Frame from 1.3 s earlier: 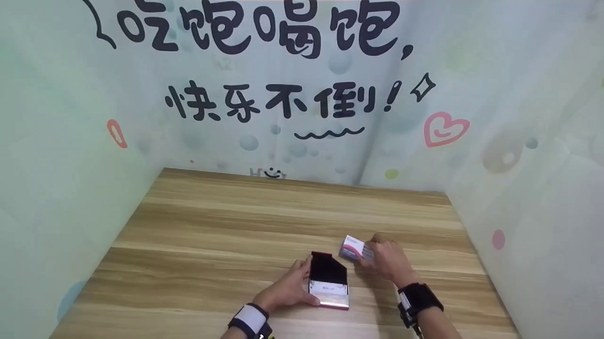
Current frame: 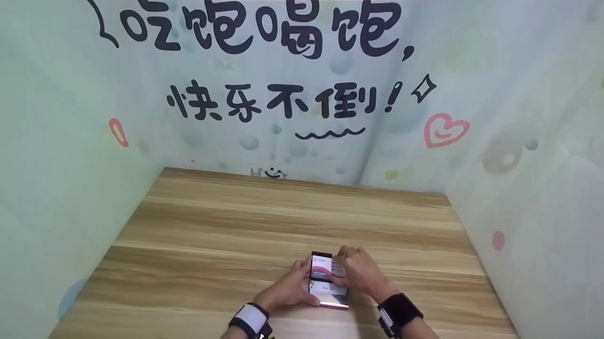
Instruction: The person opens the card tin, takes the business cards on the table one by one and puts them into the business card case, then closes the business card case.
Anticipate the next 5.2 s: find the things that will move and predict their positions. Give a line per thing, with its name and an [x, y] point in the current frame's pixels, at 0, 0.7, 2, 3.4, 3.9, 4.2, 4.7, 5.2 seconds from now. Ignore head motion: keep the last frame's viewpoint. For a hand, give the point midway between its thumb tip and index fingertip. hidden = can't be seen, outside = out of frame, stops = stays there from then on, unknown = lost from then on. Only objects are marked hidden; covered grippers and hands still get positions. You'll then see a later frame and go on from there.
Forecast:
white and pink business card: [327, 269] [327, 271] [327, 281] [328, 281] [326, 281] [326, 285] stops
right hand: [330, 262] [330, 265] [330, 274] [329, 274] [327, 272] [326, 276] [324, 279] [337, 255]

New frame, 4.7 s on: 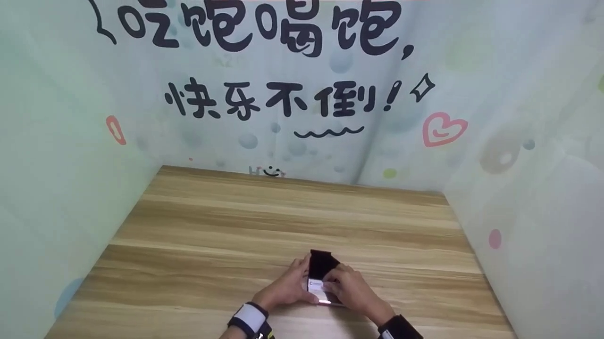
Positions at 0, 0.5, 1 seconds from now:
right hand: [323, 277] [336, 253] [332, 267]

